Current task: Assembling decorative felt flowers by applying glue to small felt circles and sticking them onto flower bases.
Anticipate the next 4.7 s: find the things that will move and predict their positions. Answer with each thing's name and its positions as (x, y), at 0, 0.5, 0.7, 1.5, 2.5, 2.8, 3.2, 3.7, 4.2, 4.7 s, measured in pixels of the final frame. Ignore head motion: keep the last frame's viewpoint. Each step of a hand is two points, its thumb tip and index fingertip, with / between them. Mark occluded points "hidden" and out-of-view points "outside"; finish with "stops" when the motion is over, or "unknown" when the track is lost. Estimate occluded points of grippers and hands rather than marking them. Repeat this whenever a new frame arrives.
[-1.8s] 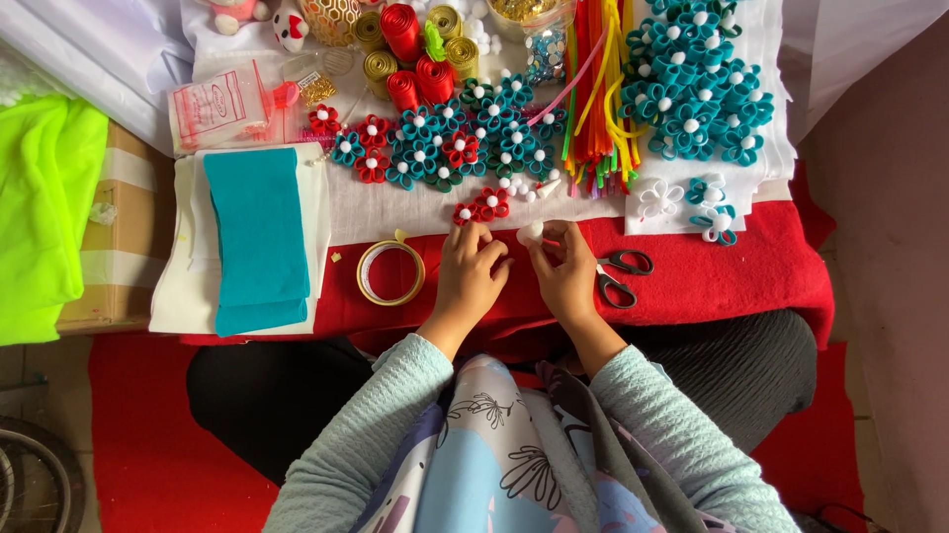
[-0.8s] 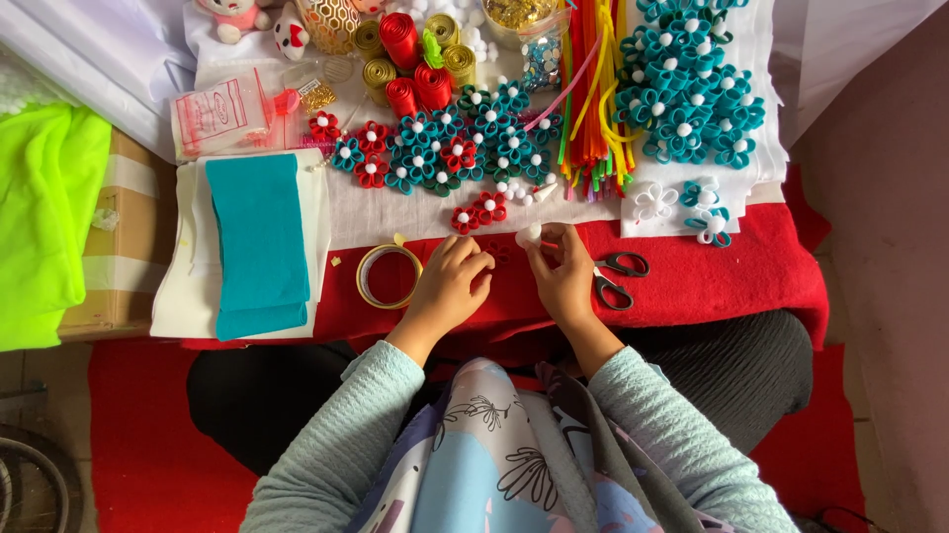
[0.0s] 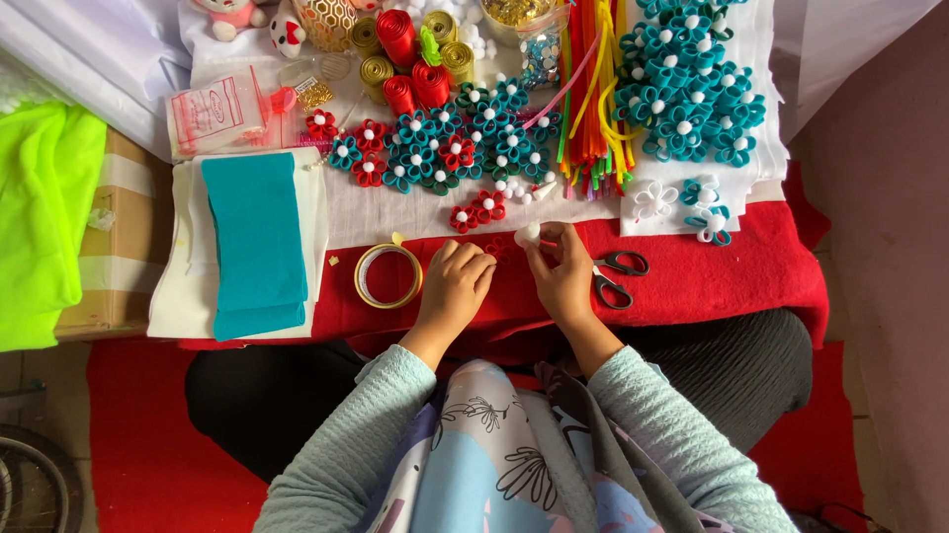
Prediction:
small white glue bottle: (528, 235) (527, 235) (526, 239) (523, 245) (527, 243) (529, 241) (529, 241) (549, 238) (554, 245) (548, 248)
right hand: (524, 243)/(539, 231) (524, 244)/(539, 231) (521, 247)/(537, 235) (521, 256)/(535, 241) (522, 253)/(538, 239) (523, 250)/(540, 236) (524, 249)/(540, 235) (548, 242)/(553, 226) (560, 243)/(564, 222) (552, 244)/(557, 219)

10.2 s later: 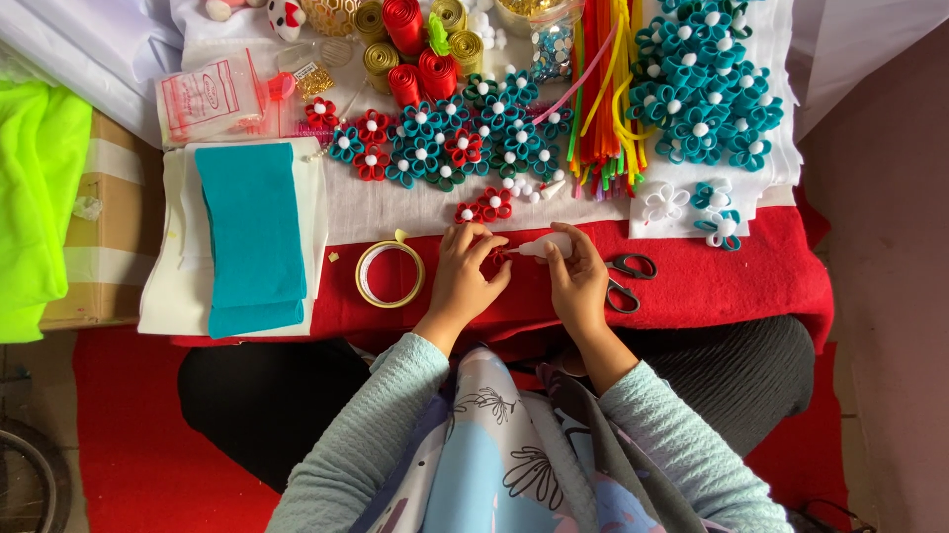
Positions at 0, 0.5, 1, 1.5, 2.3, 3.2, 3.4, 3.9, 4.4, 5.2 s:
small white glue bottle: (546, 244) (554, 242) (541, 230) (519, 230) (515, 236) (619, 197) stops
small white pointed glue cap: (552, 190) (552, 190) (552, 190) (552, 190) (552, 190) (552, 190) (552, 190) (552, 190) (550, 190) (507, 246)
left hand: (507, 262)/(506, 243) (507, 261)/(500, 238) (508, 266)/(486, 248) stops
right hand: (547, 244)/(553, 223) (558, 240)/(566, 225) (531, 243)/(542, 222) (519, 239)/(516, 220) (515, 245)/(514, 227) (618, 204)/(637, 184) (619, 203)/(639, 191) (622, 204)/(639, 202) (555, 201)/(546, 189) (510, 248)/(505, 239)

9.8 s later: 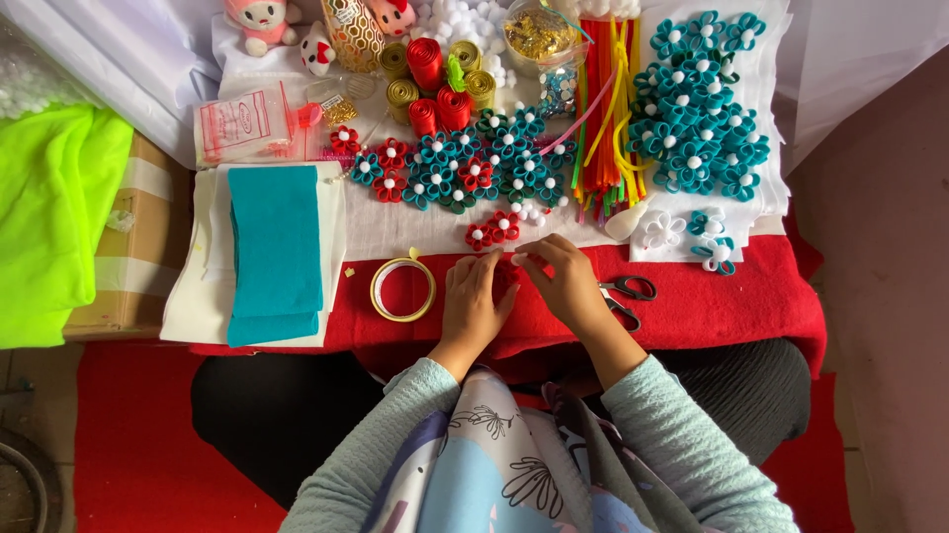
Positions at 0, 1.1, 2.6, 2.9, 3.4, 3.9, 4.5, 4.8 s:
small white pointed glue cap: (519, 258) (541, 248) hidden hidden hidden (529, 258) (521, 258) (516, 263)
right hand: (520, 261)/(518, 253) (541, 252)/(534, 241) (531, 261)/(527, 251) (545, 258)/(532, 241) (542, 271)/(533, 239) (532, 260)/(537, 254) (520, 266)/(515, 255) (516, 268)/(510, 259)

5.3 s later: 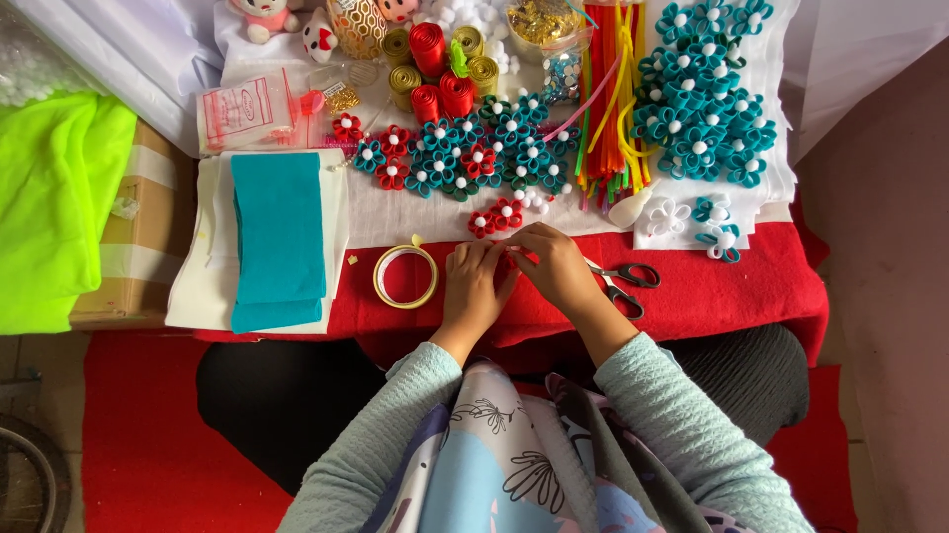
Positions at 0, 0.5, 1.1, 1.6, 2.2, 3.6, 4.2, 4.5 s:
small white pointed glue cap: (513, 249) (528, 245) (526, 247) (530, 255) (518, 262) (532, 244) hidden hidden
left hand: (517, 271)/(507, 246) (521, 265)/(507, 238) (522, 266)/(507, 243) (525, 276)/(507, 241) (512, 278)/(505, 240) (515, 272)/(507, 238) (509, 270)/(501, 242) (502, 269)/(490, 233)
right hand: (515, 255)/(508, 245) (526, 249)/(522, 239) (526, 251)/(520, 243) (529, 254)/(526, 248) (516, 268)/(512, 260) (532, 248)/(527, 237) (527, 271)/(524, 266) (528, 264)/(525, 259)

